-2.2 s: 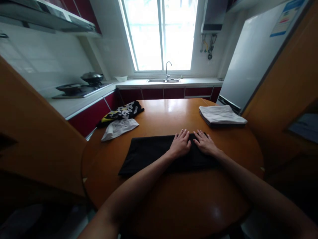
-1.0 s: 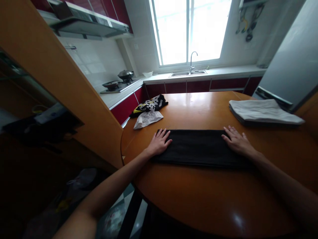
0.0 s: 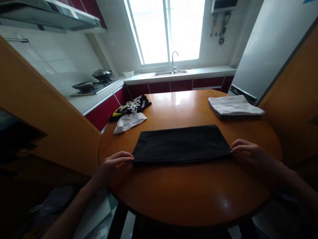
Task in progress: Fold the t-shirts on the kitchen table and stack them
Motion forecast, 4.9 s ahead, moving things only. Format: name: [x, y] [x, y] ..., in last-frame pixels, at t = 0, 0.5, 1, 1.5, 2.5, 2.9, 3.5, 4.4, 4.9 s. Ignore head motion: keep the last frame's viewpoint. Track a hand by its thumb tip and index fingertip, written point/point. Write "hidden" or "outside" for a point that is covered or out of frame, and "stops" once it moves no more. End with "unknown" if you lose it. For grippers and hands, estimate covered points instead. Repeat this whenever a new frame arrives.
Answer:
plain black t-shirt: [180, 145] [182, 145] [180, 144] [182, 145] [180, 146] [180, 145] [177, 120] [180, 141] [181, 142]
left hand: [131, 163]/[135, 162] [148, 146]/[152, 138] [167, 146]/[168, 135] [176, 145]/[176, 134] [148, 135]/[146, 132] [145, 135]/[145, 132] [136, 111]/[137, 109] [135, 157]/[139, 152] [174, 137]/[172, 128]
right hand: [234, 155]/[233, 156] [213, 142]/[208, 135] [194, 141]/[192, 131] [194, 134]/[195, 125] [209, 129]/[211, 127] [211, 128]/[210, 126] [213, 104]/[214, 103] [226, 152]/[222, 149] [187, 133]/[189, 124]

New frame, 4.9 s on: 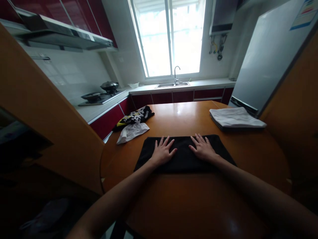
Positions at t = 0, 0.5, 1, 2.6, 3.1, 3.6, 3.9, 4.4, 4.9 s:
left hand: [177, 149]/[174, 139] [162, 144]/[158, 137] [177, 157]/[176, 146] [201, 150]/[197, 139] [205, 146]/[201, 137] [198, 144]/[195, 135] [196, 145]/[192, 136] [198, 154]/[194, 144] [187, 140]/[187, 134]
right hand: [190, 145]/[191, 136] [201, 141]/[204, 134] [190, 153]/[192, 143] [217, 141]/[220, 140] unknown

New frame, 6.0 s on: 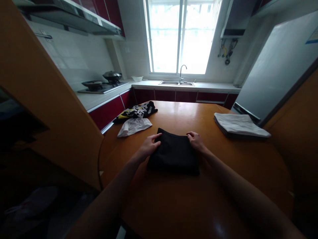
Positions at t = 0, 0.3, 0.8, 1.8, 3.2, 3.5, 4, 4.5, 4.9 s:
left hand: [162, 143]/[162, 133] [160, 145]/[160, 136] [162, 146]/[161, 137] [160, 145]/[160, 136] [169, 146]/[168, 137] [164, 139]/[162, 132] [157, 140]/[154, 137] [162, 146]/[158, 146] [161, 141]/[157, 136]
right hand: [188, 134]/[186, 134] [186, 137]/[185, 137] [190, 161]/[187, 152] [197, 173]/[186, 160] [180, 144]/[186, 135] [179, 144]/[186, 135] [194, 141]/[194, 142] [190, 150]/[194, 153] [190, 152]/[191, 148]

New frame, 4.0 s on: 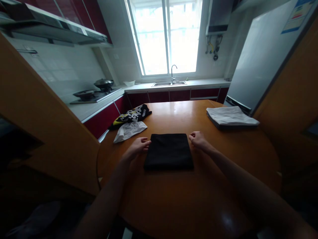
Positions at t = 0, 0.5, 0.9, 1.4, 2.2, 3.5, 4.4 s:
plain black t-shirt: [169, 151] [169, 151] [168, 150] [189, 139] [232, 110] [226, 116] [233, 114]
left hand: [152, 141]/[149, 138] [157, 146]/[154, 147] [156, 142]/[152, 137] [176, 130]/[172, 122] [219, 105]/[215, 98] [229, 110]/[223, 107] [219, 110]/[216, 106]
right hand: [188, 138]/[188, 139] [185, 147]/[188, 149] [185, 148]/[186, 145] [208, 133]/[208, 129] [246, 104]/[245, 102] [228, 105]/[230, 102] [216, 122]/[218, 115]

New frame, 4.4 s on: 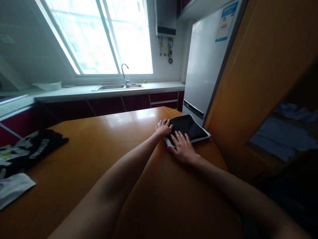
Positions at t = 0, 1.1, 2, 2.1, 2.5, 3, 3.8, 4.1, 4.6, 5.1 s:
plain black t-shirt: [187, 128] [181, 133] stops
black shirt with white and yellow print: [24, 151] [24, 151] [24, 151] [24, 151] [24, 151] [24, 151] [29, 158] [18, 150] [79, 174] [95, 169]
left hand: [173, 124]/[170, 119] [157, 136]/[154, 128] [88, 205]/[94, 185] [88, 205]/[94, 185] [89, 207]/[94, 187] [18, 200]/[25, 188] outside outside [81, 188]/[91, 172] [3, 197]/[15, 185]
right hand: [167, 147]/[170, 134] [189, 128]/[189, 121] [87, 206]/[98, 183] [88, 206]/[99, 183] [91, 205]/[101, 183] [94, 204]/[103, 184] [92, 205]/[101, 184] [92, 206]/[101, 185] [113, 170]/[119, 159] [109, 189]/[102, 186]

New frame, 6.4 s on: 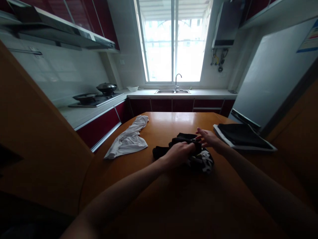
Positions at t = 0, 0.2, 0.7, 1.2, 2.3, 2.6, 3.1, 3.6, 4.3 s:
black shirt with white and yellow print: [186, 153] [188, 157] [198, 168] [208, 180] [188, 163] [188, 163] [188, 161] [177, 155] [179, 150]
left hand: [188, 153]/[192, 152] [209, 187]/[212, 188] [175, 156]/[178, 151] [164, 180]/[168, 180] [168, 122]/[169, 117] [173, 136]/[173, 131] [165, 127]/[162, 125] [165, 124]/[162, 120] [156, 157]/[157, 149]
right hand: [196, 130]/[194, 135] [195, 155]/[197, 149] [216, 156]/[214, 158] [249, 189]/[250, 192] [201, 121]/[202, 120] [195, 132]/[194, 129] [194, 124]/[194, 125] [193, 120]/[196, 120] [202, 155]/[201, 152]

